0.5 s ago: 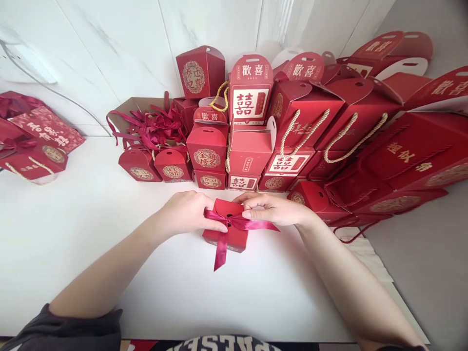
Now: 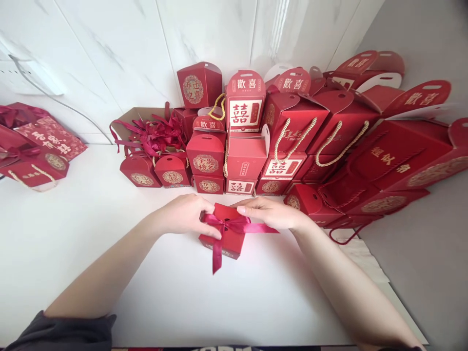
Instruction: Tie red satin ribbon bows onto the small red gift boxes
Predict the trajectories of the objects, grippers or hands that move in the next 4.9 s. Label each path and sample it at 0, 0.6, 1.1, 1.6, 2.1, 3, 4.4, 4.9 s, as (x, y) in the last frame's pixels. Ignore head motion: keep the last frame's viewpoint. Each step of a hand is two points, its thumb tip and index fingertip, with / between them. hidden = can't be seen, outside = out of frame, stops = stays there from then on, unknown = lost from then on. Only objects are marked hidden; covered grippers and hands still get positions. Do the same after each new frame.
small red gift box with satin bow: (224, 231) (226, 230) (226, 230) (225, 228) (227, 227) (200, 226) (29, 186) (29, 186)
left hand: (225, 234)/(201, 227) (230, 238)/(201, 225) (225, 234)/(198, 225) (218, 218)/(204, 230) (214, 214)/(216, 211) (196, 245)/(184, 193) (209, 179)/(212, 148) (209, 180)/(214, 147)
right hand: (239, 208)/(237, 226) (236, 203)/(239, 219) (238, 204)/(240, 218) (223, 222)/(225, 222) (238, 207)/(234, 200) (262, 248)/(238, 211) (403, 150)/outside (390, 148)/(420, 128)

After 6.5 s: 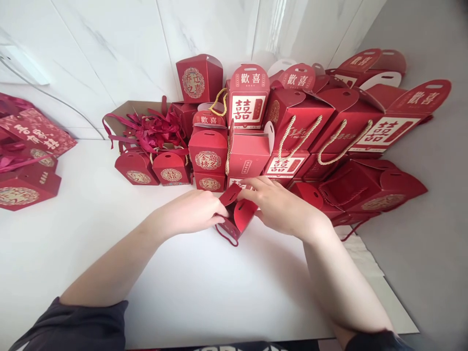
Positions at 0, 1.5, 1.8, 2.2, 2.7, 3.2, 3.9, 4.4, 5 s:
small red gift box with red cord handles: (236, 212) (233, 221) stops
red satin ribbon: hidden hidden (146, 143) (144, 134) (200, 211) (214, 206) (317, 195) (258, 186) (277, 207)
left hand: (224, 218)/(220, 230) (157, 151)/(158, 156) (148, 153)/(156, 144) (139, 133)/(142, 132) (217, 192)/(212, 206) (230, 196)/(229, 206) (236, 256)/(246, 261) (251, 209)/(253, 215) (256, 261)/(268, 271)
right hand: (260, 205)/(241, 203) (274, 194)/(267, 195) (273, 196)/(266, 198) (274, 194)/(266, 196) (221, 201)/(209, 175) (229, 186)/(213, 185) (397, 107)/(373, 100) (303, 137)/(280, 149) (310, 130)/(292, 141)

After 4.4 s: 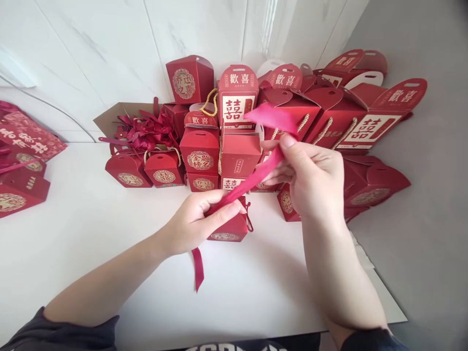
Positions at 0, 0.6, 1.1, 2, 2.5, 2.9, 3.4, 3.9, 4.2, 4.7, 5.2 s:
small red gift box with red cord handles: (229, 222) (229, 222) (229, 222) (219, 216) (219, 217) (216, 217) (217, 217) (221, 214) stops
red satin ribbon: (247, 185) (265, 205) (322, 209) (268, 220) (274, 238) (273, 239) (241, 204) (216, 200) (211, 198) (209, 198) (222, 199)
left hand: (241, 208)/(244, 214) (246, 259)/(258, 268) (237, 275)/(226, 286) (202, 204)/(210, 216) (221, 218)/(216, 205) (218, 197)/(215, 205) (216, 215)/(206, 198) (206, 207)/(210, 189) (204, 206)/(205, 192) (202, 199)/(192, 206) (163, 181)/(166, 181)
right hand: (287, 136)/(266, 148) (295, 129)/(279, 140) unknown

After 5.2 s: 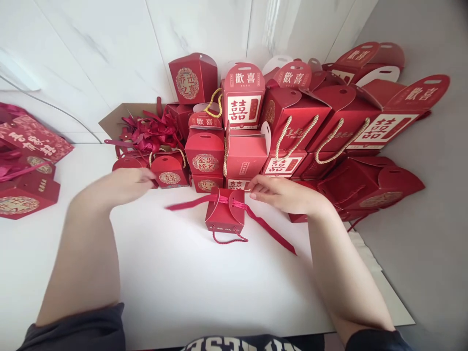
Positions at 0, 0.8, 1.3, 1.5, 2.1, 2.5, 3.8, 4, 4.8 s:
small red gift box with red cord handles: (225, 212) (221, 207) (219, 206) (219, 206) (206, 203) (209, 205) (215, 213) (216, 210) (234, 222)
red satin ribbon: (228, 201) (237, 206) (219, 197) (216, 192) (219, 160) (232, 169) (230, 160) (226, 154) (234, 175)
left hand: (169, 184)/(172, 183) (216, 205)/(207, 199) (177, 190)/(157, 202) (164, 184)/(144, 199) (217, 155)/(214, 152) (237, 169)/(233, 166) (213, 227)/(227, 198) (215, 222)/(223, 193) (236, 223)/(240, 220)
right hand: (252, 195)/(251, 195) (246, 205)/(246, 212) (260, 196)/(271, 205) (277, 178)/(289, 188) (250, 143)/(248, 160) (247, 145)/(245, 169) (250, 142)/(251, 161) (241, 136)/(242, 156) (230, 128)/(233, 154)

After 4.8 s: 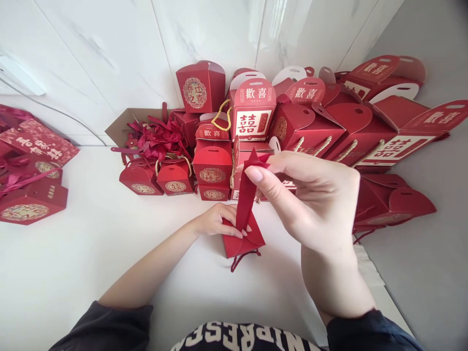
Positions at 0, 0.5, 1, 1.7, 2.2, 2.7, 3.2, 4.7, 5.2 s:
small red gift box with red cord handles: (242, 235) (245, 236) (245, 236) (247, 237) (249, 229) (252, 230) (238, 246) (237, 243) (237, 235)
red satin ribbon: (246, 198) (255, 199) (244, 199) (262, 215) (213, 262) (248, 224) (249, 225) (236, 242) (235, 249)
left hand: (245, 239)/(248, 235) (247, 237)/(249, 236) (250, 239)/(253, 236) (253, 239)/(251, 239) (254, 227)/(250, 235) (247, 236)/(238, 239) (246, 237)/(240, 241) (233, 230)/(234, 234) (235, 222)/(236, 227)
right hand: (252, 172)/(254, 197) (271, 173)/(266, 189) (264, 217)/(258, 211) (288, 211)/(280, 213) (233, 259)/(222, 244) (203, 256)/(203, 246) (253, 211)/(249, 220) (246, 220)/(238, 221) (244, 225)/(237, 221)

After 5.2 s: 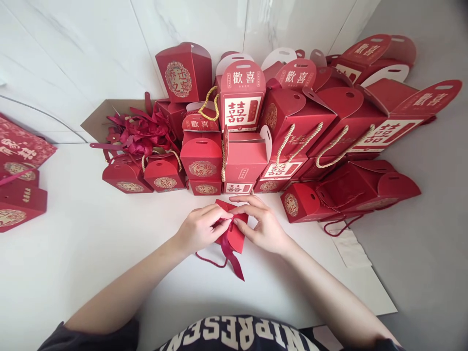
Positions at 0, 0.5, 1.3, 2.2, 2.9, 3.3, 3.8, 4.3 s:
small red gift box with red cord handles: (230, 229) (239, 223) stops
red satin ribbon: (228, 244) (233, 239) (239, 228) (253, 210) (246, 212) (243, 217) stops
left hand: (227, 217)/(228, 222) (236, 214)/(238, 219) (238, 215)/(241, 219) (240, 216)/(242, 221) (239, 215)/(240, 219) (242, 223)/(239, 209) (230, 216)/(220, 223) (225, 219)/(211, 225)
right hand: (237, 219)/(229, 215) (248, 217)/(246, 217) (255, 208)/(248, 205) (281, 207)/(268, 191) (247, 213)/(253, 215) (254, 214)/(264, 215) (258, 215)/(266, 225) (264, 213)/(269, 223)

